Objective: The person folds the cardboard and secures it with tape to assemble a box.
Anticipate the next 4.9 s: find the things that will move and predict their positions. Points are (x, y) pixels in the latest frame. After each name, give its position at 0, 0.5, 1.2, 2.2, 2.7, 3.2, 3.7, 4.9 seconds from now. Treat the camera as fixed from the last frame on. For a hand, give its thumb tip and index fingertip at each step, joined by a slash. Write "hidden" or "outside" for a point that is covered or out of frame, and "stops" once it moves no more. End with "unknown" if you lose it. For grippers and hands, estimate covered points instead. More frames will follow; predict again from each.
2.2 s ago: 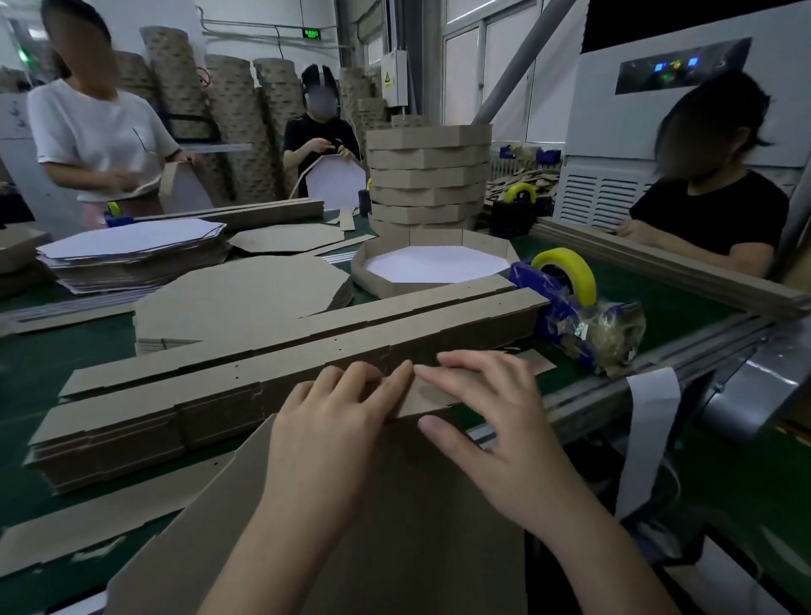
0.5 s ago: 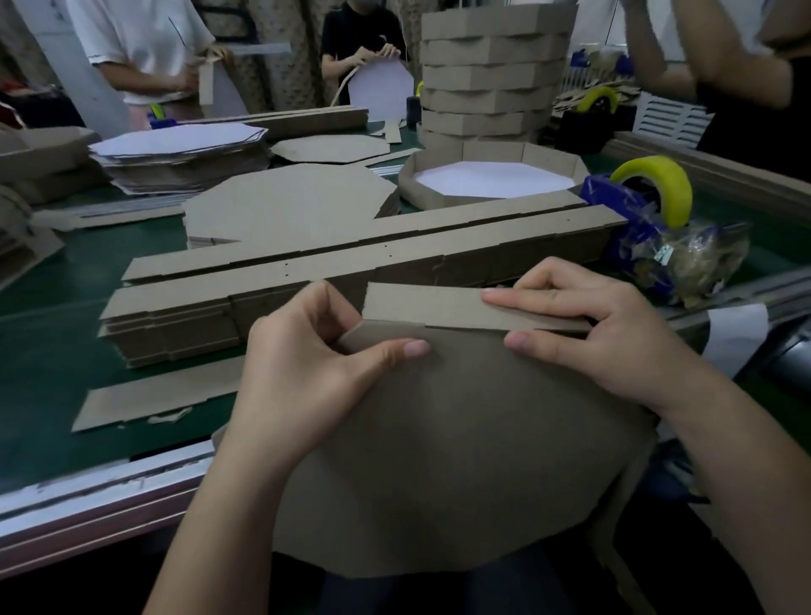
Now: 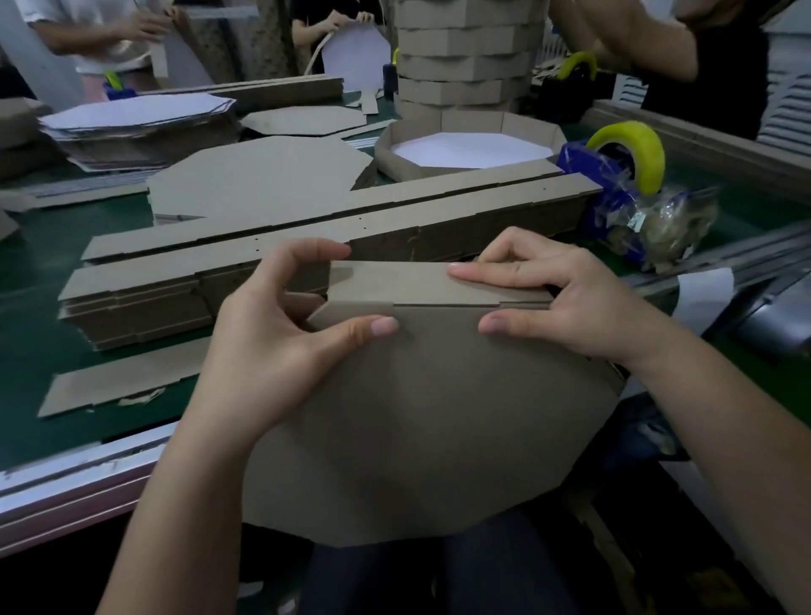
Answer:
polygonal cardboard panel: (424, 418) (414, 420) (443, 419) (464, 398) (464, 395) (461, 404) (441, 426) (435, 433)
creased cardboard strip: (444, 284) (474, 292) (500, 287) (523, 280) (524, 278) (521, 281) (510, 281) (517, 295)
piece of clear tape: hidden hidden hidden (678, 168) (702, 214) (658, 228) (485, 291) (502, 330)
left hand: (399, 326)/(350, 245) (430, 306)/(455, 277) (459, 299)/(477, 280) (469, 291)/(494, 273) (468, 292)/(495, 270) (477, 293)/(495, 278) (454, 304)/(464, 291) (468, 315)/(469, 306)
right hand: (478, 323)/(452, 260) (475, 322)/(449, 260) (509, 294)/(482, 249) (689, 168)/(689, 177) (726, 213)/(759, 224) (670, 227)/(667, 237) (500, 297)/(469, 316) (508, 344)/(485, 369)

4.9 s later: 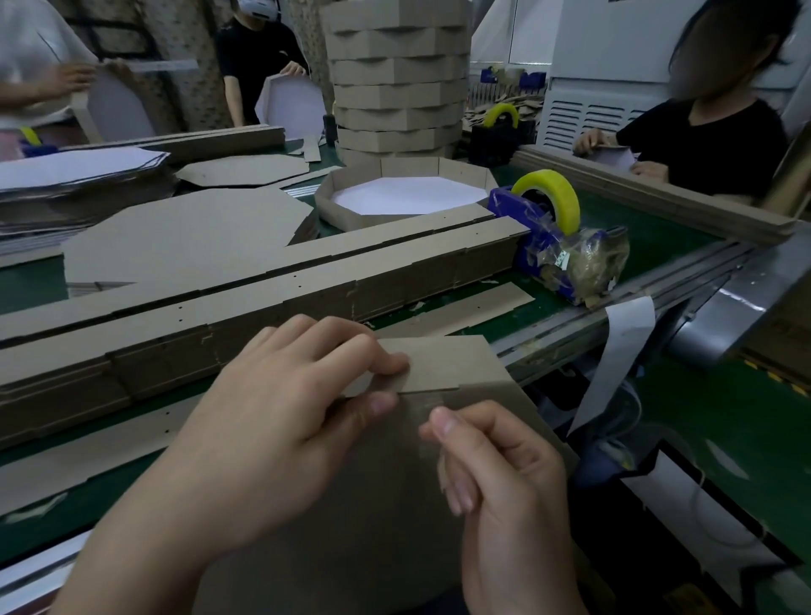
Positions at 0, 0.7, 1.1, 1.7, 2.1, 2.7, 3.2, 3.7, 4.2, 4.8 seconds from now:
polygonal cardboard panel: (367, 526) (362, 528) (368, 527) (369, 526) (368, 526) (359, 525) (355, 525) (370, 523) (399, 528) (395, 554)
creased cardboard strip: (444, 361) (436, 358) (442, 359) (437, 365) (439, 368) (436, 364) (431, 356) (428, 367) (469, 388) (416, 415)
piece of clear tape: (428, 403) (449, 421) (415, 391) (407, 387) (404, 391) (396, 400) (390, 402) hidden hidden hidden
left hand: (393, 391)/(399, 374) (389, 389)/(396, 375) (392, 391)/(395, 378) (389, 402)/(390, 383) (390, 406)/(409, 369) (403, 380)/(397, 401) (415, 390)/(392, 394) (392, 460)/(386, 382) (450, 436)/(456, 361) (340, 462)/(384, 402)
right hand: (433, 421)/(416, 446) (450, 445)/(463, 477) (426, 396)/(413, 392) (425, 416)/(394, 399) (430, 425)/(396, 411) (372, 418)/(375, 436) (380, 428)/(388, 471) (483, 361)/(435, 353) (500, 374)/(488, 399) (465, 413)/(435, 373)

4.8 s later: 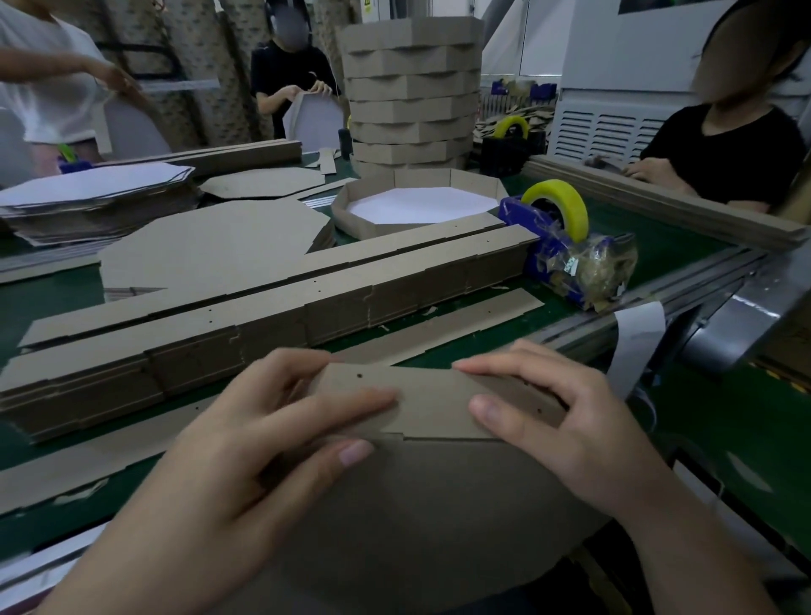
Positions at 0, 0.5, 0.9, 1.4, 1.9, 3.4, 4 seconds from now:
polygonal cardboard panel: (412, 526) (410, 521) (414, 499) (428, 476) (426, 469) (414, 493) (404, 511)
creased cardboard strip: (431, 403) (459, 404) (469, 393) (495, 375) (492, 370) (474, 378) (490, 380)
piece of clear tape: hidden hidden hidden hidden (596, 215) (497, 359) (470, 388)
left hand: (364, 440)/(402, 389) (433, 420)/(456, 394) (444, 409)/(464, 390) (455, 393)/(475, 378) (454, 393)/(473, 377) (452, 409)/(449, 395) (446, 408)/(449, 395)
right hand: (476, 402)/(448, 368) (481, 382)/(457, 366) (487, 365)/(454, 357) (603, 213)/(600, 235) (604, 219)/(607, 224) (491, 357)/(496, 365) (469, 415)/(446, 434)

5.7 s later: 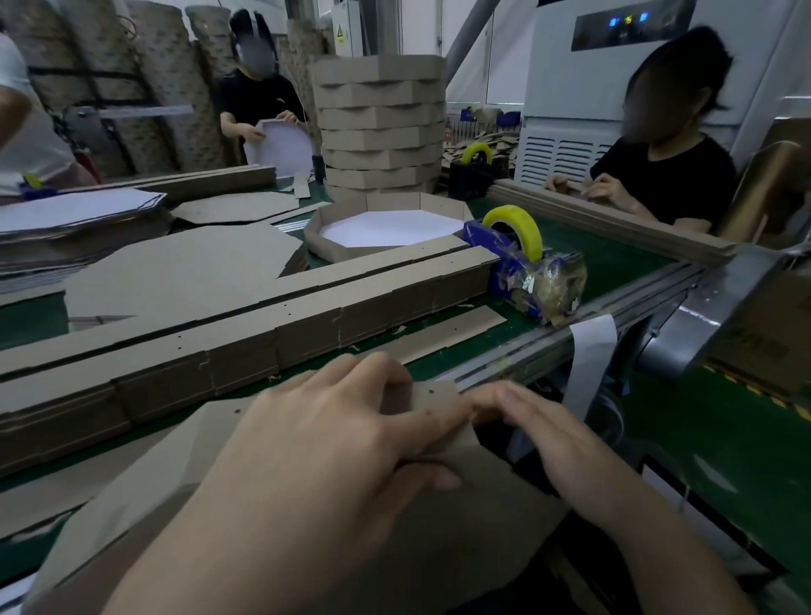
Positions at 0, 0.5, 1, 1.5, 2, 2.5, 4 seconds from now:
polygonal cardboard panel: (399, 558) (397, 559) (422, 583) (367, 569) (397, 522) (413, 490) (413, 487)
creased cardboard strip: (437, 408) (433, 416) (414, 432) (381, 431) (443, 407) (443, 381) (445, 384)
right hand: (483, 383)/(443, 409) (517, 407)/(492, 373) (514, 408)/(467, 373) (417, 406)/(395, 375) (476, 337)/(448, 334) (549, 238)/(547, 262) (588, 282)/(585, 295)

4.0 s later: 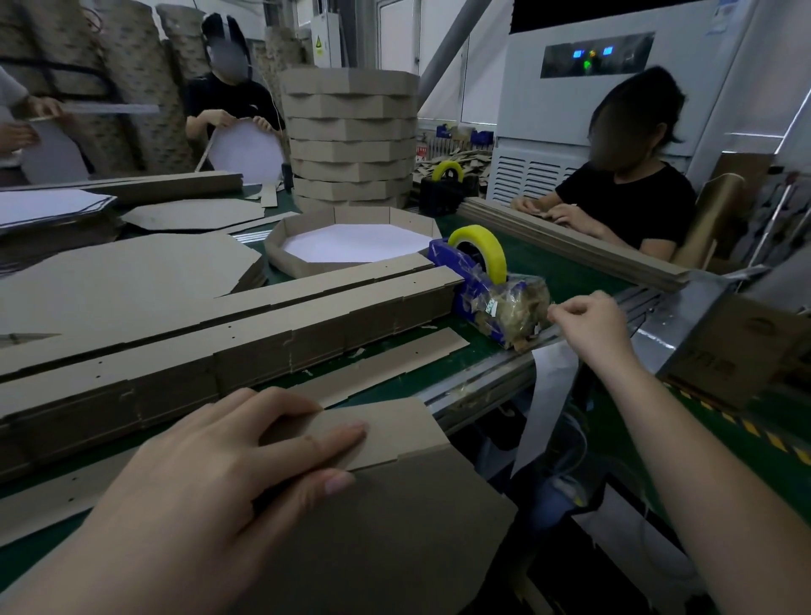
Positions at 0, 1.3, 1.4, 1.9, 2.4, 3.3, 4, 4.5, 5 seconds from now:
polygonal cardboard panel: (342, 558) outside outside outside outside outside outside (334, 604) (331, 564)
creased cardboard strip: (387, 431) (386, 448) (384, 447) (385, 457) (370, 455) (367, 483) (361, 485) (381, 459) (385, 418)
piece of clear tape: (542, 312) (355, 483) (355, 486) (371, 493) hidden hidden hidden hidden hidden
left hand: (347, 470)/(379, 436) (317, 510)/(360, 470) (316, 504)/(368, 469) (372, 483)/(351, 494) (348, 527)/(330, 468) outside/(317, 444) (350, 531)/(375, 479) (353, 511)/(375, 461) (338, 456)/(363, 421)
right hand: (550, 306)/(548, 319) (355, 507)/(325, 533) (334, 519)/(321, 546) (340, 545)/(326, 562) (468, 414)/(449, 429) (453, 461)/(434, 425) (390, 460)/(372, 434) (406, 422)/(387, 413) (529, 261)/(528, 271)

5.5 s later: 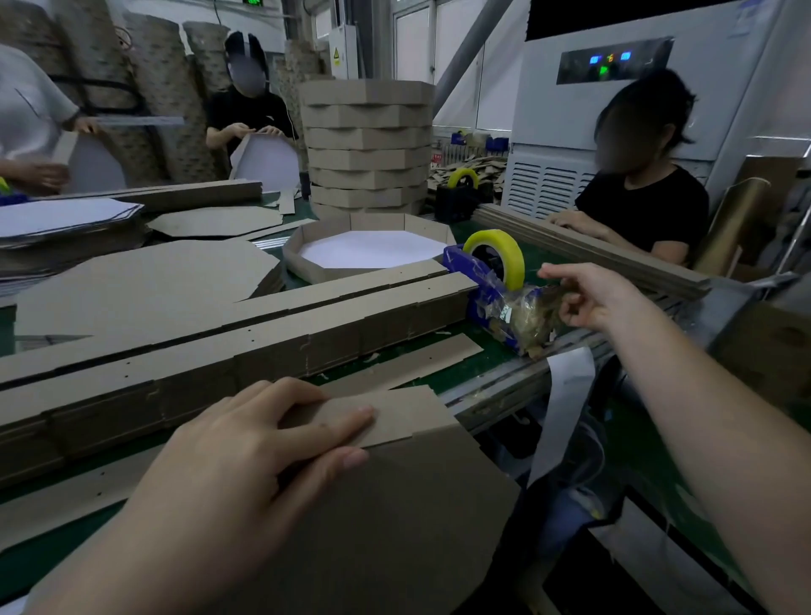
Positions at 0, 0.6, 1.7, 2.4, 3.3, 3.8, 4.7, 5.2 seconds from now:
polygonal cardboard panel: (348, 545) (349, 544) (313, 603) outside outside outside outside outside
creased cardboard strip: (399, 415) (397, 413) (383, 429) (397, 434) (312, 441) (166, 437) (71, 451) (36, 498)
creased cardboard strip: (209, 318) (209, 318) (209, 318) (209, 318) (209, 318) (230, 319) (224, 247) (139, 113)
piece of clear tape: (532, 273) (552, 305) (370, 453) (380, 467) hidden hidden hidden hidden
left hand: (354, 451)/(379, 421) (355, 447)/(377, 415) (346, 473)/(350, 452) (390, 462)/(355, 480) (285, 580)/(275, 485) (148, 576)/(135, 470) (67, 553)/(56, 480) outside/(29, 503)
right hand: (537, 275)/(536, 278) (559, 307)/(560, 312) (379, 455)/(368, 484) (378, 504)/(353, 520) (354, 320)/(351, 370) (150, 330)/(155, 327) (18, 288)/(38, 237) outside

